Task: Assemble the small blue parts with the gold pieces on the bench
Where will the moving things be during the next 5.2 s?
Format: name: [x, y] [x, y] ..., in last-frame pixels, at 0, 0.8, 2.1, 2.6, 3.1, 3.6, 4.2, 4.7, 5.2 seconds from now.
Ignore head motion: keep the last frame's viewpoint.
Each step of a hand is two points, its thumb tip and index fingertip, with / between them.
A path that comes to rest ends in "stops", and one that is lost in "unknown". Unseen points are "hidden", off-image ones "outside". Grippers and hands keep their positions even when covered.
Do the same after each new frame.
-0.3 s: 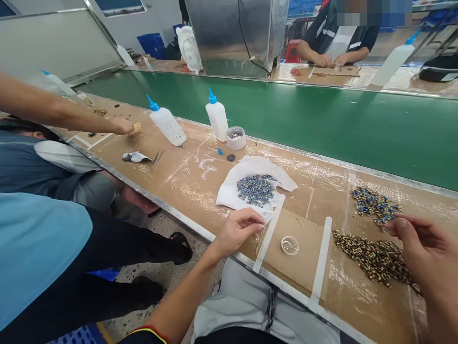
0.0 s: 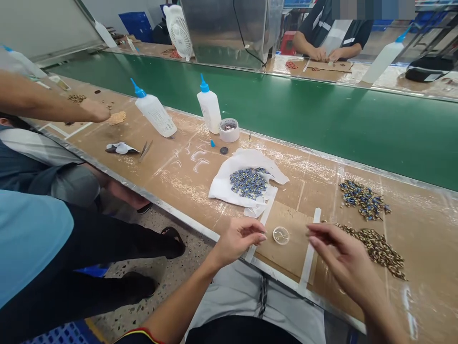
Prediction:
thin wooden toothpick: [306, 229] hidden [288, 247] [285, 248] [289, 242] [306, 235] hidden hidden hidden
small blue part: [266, 235] [268, 228] [278, 249] [278, 249] [280, 247] [277, 242] [274, 242] [287, 261] [315, 312]
left hand: [267, 237]/[264, 235] [265, 231]/[271, 234] [276, 251]/[282, 253] [277, 251]/[282, 253] [276, 251]/[282, 252] [272, 246]/[279, 246] [271, 243]/[277, 245] [284, 270]/[285, 260] [311, 321]/[317, 316]
right hand: [317, 238]/[313, 229] [283, 232]/[278, 232] [299, 250]/[296, 247] [295, 252]/[292, 249] [305, 248]/[302, 245] [315, 247]/[313, 240] [356, 263]/[349, 257] [355, 264]/[349, 260] [356, 341]/[350, 332]

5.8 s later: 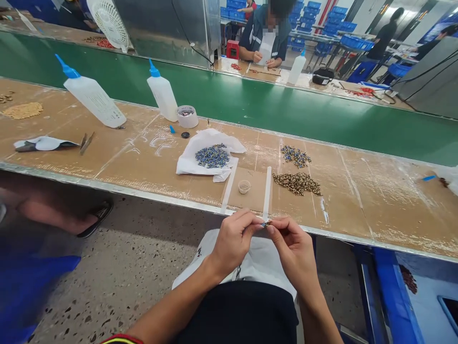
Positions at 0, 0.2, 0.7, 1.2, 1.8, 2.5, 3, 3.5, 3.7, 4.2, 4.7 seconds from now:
small blue part: [263, 224] [263, 224] [257, 214] [255, 203] [258, 207] [258, 203] [257, 206] [259, 210] [257, 211] [266, 200] [302, 161]
small gold piece: [268, 223] [267, 224] [259, 213] [258, 202] [260, 206] [261, 202] [260, 207] [261, 209] [259, 210] [269, 198] [304, 160]
left hand: [260, 222]/[265, 228] [258, 220]/[260, 228] [251, 212]/[254, 220] [251, 203]/[255, 208] [253, 203]/[253, 211] [254, 203]/[254, 211] [261, 203]/[253, 220] [252, 209]/[251, 216] [247, 211]/[249, 216] [245, 201]/[245, 209] [214, 163]/[215, 162]
right hand: [270, 229]/[270, 230] [268, 226]/[270, 232] [260, 214]/[263, 222] [259, 205]/[259, 203] [262, 210]/[263, 211] [263, 207]/[261, 200] [265, 213]/[259, 204] [261, 211]/[262, 213] [260, 211]/[261, 217] [270, 196]/[271, 201] [300, 165]/[304, 161]

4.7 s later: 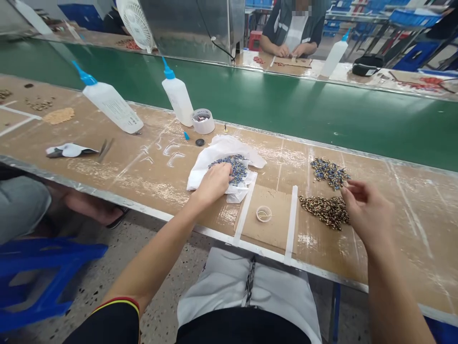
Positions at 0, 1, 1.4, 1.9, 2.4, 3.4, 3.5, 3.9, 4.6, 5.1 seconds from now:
thin wooden toothpick: hidden [271, 215] [262, 213] [267, 212] [271, 227] [268, 227] [268, 228] [271, 214] hidden hidden
small blue part: hidden [242, 219] [255, 224] [259, 232] [262, 228] [263, 229] [262, 229] [259, 227] [259, 224] [262, 228]
left hand: [231, 177]/[232, 176] [238, 217]/[244, 223] [246, 227]/[258, 226] [258, 231]/[261, 234] [261, 231]/[263, 231] [263, 231]/[264, 233] [263, 231]/[264, 233] [259, 230]/[261, 230] [257, 226]/[259, 227] [261, 230]/[264, 230]
right hand: [342, 190]/[346, 184] [277, 222]/[275, 216] [267, 215]/[263, 214] [274, 212]/[272, 214] [287, 225]/[287, 225] [280, 226]/[281, 225] [279, 227]/[280, 226] [280, 218]/[281, 217] [337, 227]/[337, 225] [346, 230]/[341, 225]

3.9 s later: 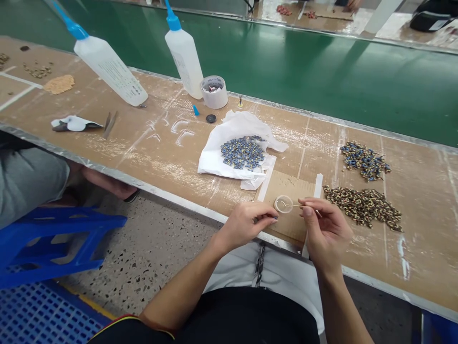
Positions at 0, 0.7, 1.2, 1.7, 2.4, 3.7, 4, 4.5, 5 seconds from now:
small blue part: [277, 218] [277, 214] [281, 219] [299, 229] [295, 234] [296, 236] [295, 236] [298, 238] [295, 241]
small gold piece: hidden hidden hidden [312, 230] [299, 233] [302, 235] [300, 235] [302, 237] [299, 240]
left hand: [276, 220]/[279, 221] [274, 216]/[276, 217] [279, 221]/[283, 221] [296, 230]/[300, 232] [293, 229]/[292, 235] [294, 238]/[294, 238] [294, 238]/[289, 243] [294, 240]/[286, 243] [284, 237]/[284, 243]
right hand: [304, 210]/[305, 209] [366, 222]/[364, 219] [377, 227]/[370, 220] [313, 234]/[309, 228] [303, 241]/[302, 240] [303, 243]/[303, 243] [302, 241]/[301, 235] [304, 243]/[302, 239] [300, 244]/[300, 249]

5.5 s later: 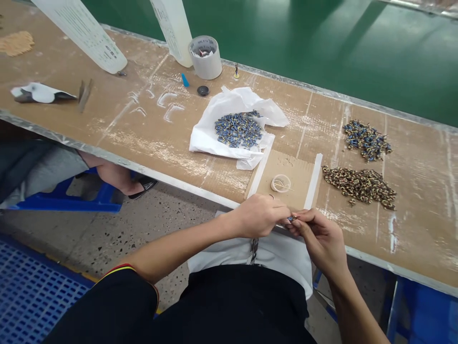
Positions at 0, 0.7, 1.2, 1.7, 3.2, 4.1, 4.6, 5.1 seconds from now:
small blue part: [290, 219] [292, 219] [290, 218] [291, 219] [315, 314] [304, 251] [298, 230] [293, 228]
small gold piece: [293, 218] [296, 218] [293, 217] [296, 220] [319, 314] [308, 253] [303, 230] [296, 228]
left hand: [281, 218]/[279, 224] [287, 218]/[280, 225] [277, 218]/[277, 222] [291, 223]/[284, 236] [303, 305]/[298, 318] [297, 254]/[288, 269] [299, 231]/[286, 244] [289, 228]/[285, 243]
right hand: [296, 223]/[295, 223] [297, 223]/[296, 220] [294, 222]/[294, 229] [301, 226]/[297, 221] [321, 320]/[332, 340] [313, 258]/[310, 266] [308, 232]/[302, 239] [301, 229]/[300, 240]

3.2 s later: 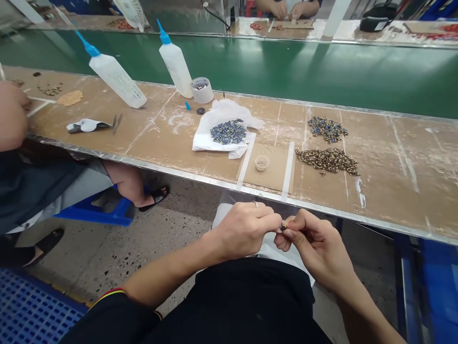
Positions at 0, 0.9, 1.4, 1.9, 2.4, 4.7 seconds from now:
small blue part: [281, 228] [274, 195] [272, 185] [269, 187] [323, 139] hidden
small gold piece: [283, 227] [277, 196] [275, 185] [271, 187] [326, 138] hidden
left hand: [271, 221]/[271, 236] [269, 198]/[264, 209] [271, 185]/[264, 197] [266, 187]/[265, 199] [227, 134]/[228, 134] [223, 132]/[226, 131]
right hand: [284, 231]/[293, 243] [278, 196]/[279, 205] [277, 184]/[276, 193] [274, 185]/[275, 195] [324, 139]/[324, 147] unknown

